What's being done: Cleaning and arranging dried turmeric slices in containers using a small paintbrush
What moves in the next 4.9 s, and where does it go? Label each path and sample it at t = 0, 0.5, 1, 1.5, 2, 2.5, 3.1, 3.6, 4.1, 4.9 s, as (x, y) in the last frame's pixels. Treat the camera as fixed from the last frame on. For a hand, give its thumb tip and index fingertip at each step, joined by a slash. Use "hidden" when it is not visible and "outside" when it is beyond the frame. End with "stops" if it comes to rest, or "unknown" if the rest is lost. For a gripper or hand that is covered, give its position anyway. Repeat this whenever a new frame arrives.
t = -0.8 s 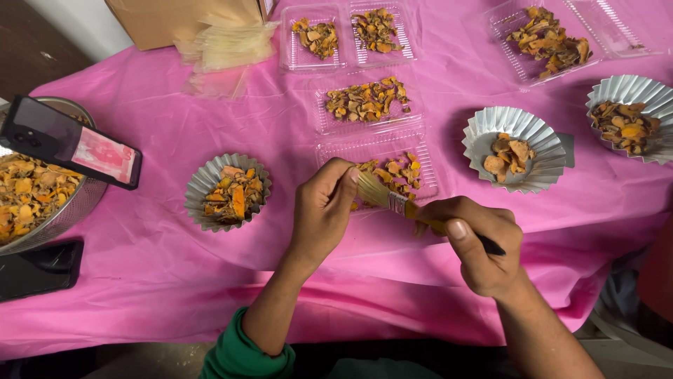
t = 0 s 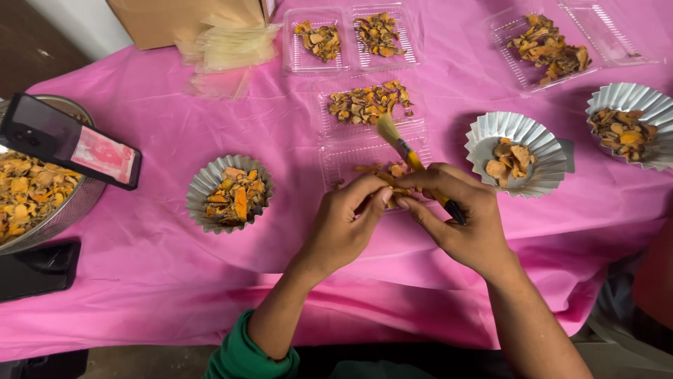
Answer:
small yellow-handled paintbrush: (419, 168) (434, 171) (414, 187) (480, 168) (485, 210) (437, 242) (421, 229) (449, 182) (463, 138) (537, 143)
dried turmeric slice: (399, 191) (393, 193) (387, 196) hidden hidden hidden (357, 177) (361, 176) (443, 159) (499, 166)
left hand: (387, 187)/(395, 193) (374, 185)/(384, 204) (381, 197)/(377, 201) (378, 208)/(371, 212) (383, 203)/(379, 202) (372, 188)/(374, 198) (352, 185)/(344, 197) (354, 189)/(354, 192) (385, 186)/(385, 182) (364, 181)/(373, 183)
right hand: (396, 197)/(395, 182) (415, 190)/(417, 184) (396, 214)/(396, 211) (504, 209)/(481, 186) (536, 231)/(501, 208) (488, 254)/(454, 249) (455, 264)/(434, 246) (468, 213)/(453, 207) (446, 176)/(444, 169) (509, 173)/(500, 161)

